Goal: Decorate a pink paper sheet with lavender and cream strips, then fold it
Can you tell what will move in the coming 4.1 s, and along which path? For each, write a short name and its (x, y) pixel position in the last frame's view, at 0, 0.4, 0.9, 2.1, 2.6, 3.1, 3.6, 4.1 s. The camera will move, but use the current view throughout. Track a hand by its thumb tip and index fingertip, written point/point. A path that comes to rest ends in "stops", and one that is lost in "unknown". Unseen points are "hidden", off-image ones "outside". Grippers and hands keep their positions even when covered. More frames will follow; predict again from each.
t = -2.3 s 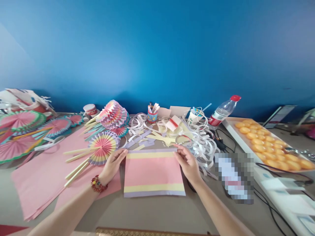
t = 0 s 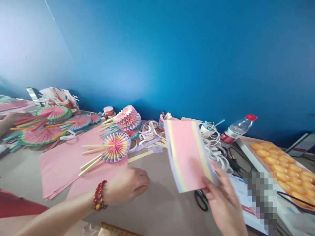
pink paper sheet with lavender and cream strips: (190, 154) (159, 174) (157, 176) stops
left hand: (147, 183)/(146, 186) (149, 207)/(152, 197) (144, 198)/(143, 202) (139, 197)/(140, 200) (139, 193)/(138, 198) (138, 190)/(136, 196) (137, 191)/(137, 194) (136, 192)/(139, 187)
right hand: (205, 176)/(209, 163) (172, 201)/(168, 185) (177, 207)/(173, 210) (173, 212)/(171, 213) (175, 205)/(172, 210) (174, 201)/(176, 207) stops

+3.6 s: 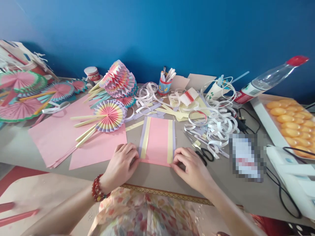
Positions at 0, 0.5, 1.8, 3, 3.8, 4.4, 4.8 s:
left hand: (138, 157)/(138, 159) (137, 158)/(140, 154) (136, 163)/(143, 158) (159, 206)/(159, 167) (160, 200)/(158, 163) (159, 196)/(158, 163) (157, 197)/(156, 163)
right hand: (175, 161)/(178, 166) (175, 161)/(177, 165) (174, 162)/(177, 165) (175, 161)/(178, 166) (176, 162)/(174, 163) (172, 176)/(163, 164) (183, 177)/(173, 165)

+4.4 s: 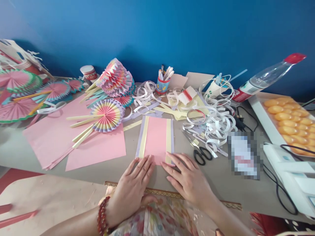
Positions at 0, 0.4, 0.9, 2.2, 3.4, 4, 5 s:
left hand: (158, 196)/(156, 163) (155, 197)/(154, 163) (140, 189)/(141, 162) (145, 180)/(146, 162) (158, 165)/(165, 160) (147, 165)/(148, 165) (144, 158)/(143, 159)
right hand: (171, 175)/(161, 163) (181, 176)/(171, 164) (182, 177)/(174, 165) (167, 175)/(164, 178) (173, 173)/(170, 168) (176, 171)/(172, 173) (170, 165)/(171, 167)

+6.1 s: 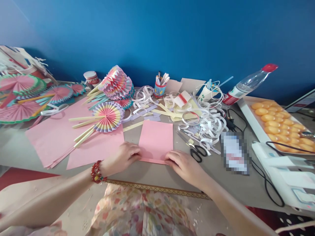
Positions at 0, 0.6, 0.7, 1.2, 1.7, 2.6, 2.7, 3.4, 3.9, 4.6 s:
left hand: (142, 156)/(139, 159) (142, 154)/(139, 157) (142, 154)/(139, 157) (142, 154)/(138, 157) (140, 155)/(138, 159) (139, 156)/(150, 157) (139, 156)/(150, 157) (141, 157)/(150, 159) (140, 157)/(147, 157) (154, 184)/(160, 157)

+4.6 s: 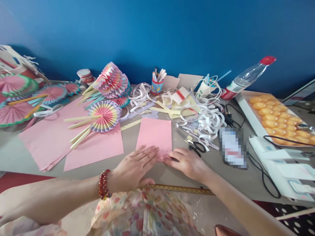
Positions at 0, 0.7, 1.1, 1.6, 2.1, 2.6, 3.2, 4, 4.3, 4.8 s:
pink paper sheet with lavender and cream strips: (155, 138) (155, 138) (155, 139) (154, 139) (154, 139) (155, 139) (155, 139) (153, 141) (147, 146) (157, 139)
left hand: (153, 182)/(158, 155) (154, 195)/(161, 159) (153, 197)/(161, 159) (150, 195)/(156, 157) (138, 185)/(143, 154) (137, 186)/(142, 154) (139, 187)/(144, 154) (148, 178)/(156, 163) (148, 166)/(151, 176) (142, 156)/(152, 145)
right hand: (170, 162)/(162, 160) (178, 165)/(165, 159) (166, 178)/(164, 160) (171, 178)/(166, 158) (172, 176)/(166, 158) (171, 176)/(166, 158) (170, 175)/(165, 158) (169, 166)/(163, 165) (160, 182)/(155, 176) (162, 175)/(160, 170)

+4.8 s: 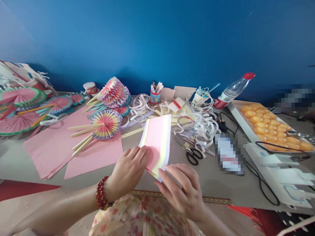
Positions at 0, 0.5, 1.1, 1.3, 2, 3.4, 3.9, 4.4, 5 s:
left hand: (142, 162)/(151, 151) (143, 165)/(145, 166) (139, 163)/(140, 166) (139, 161)/(139, 163) (138, 159)/(136, 163) stops
right hand: (161, 180)/(158, 174) (166, 168)/(163, 167) (165, 164)/(164, 167) (164, 163)/(163, 165) (164, 160)/(166, 163) (164, 160)/(166, 163) (165, 160)/(166, 163) (167, 161)/(167, 163) (168, 161)/(168, 164)

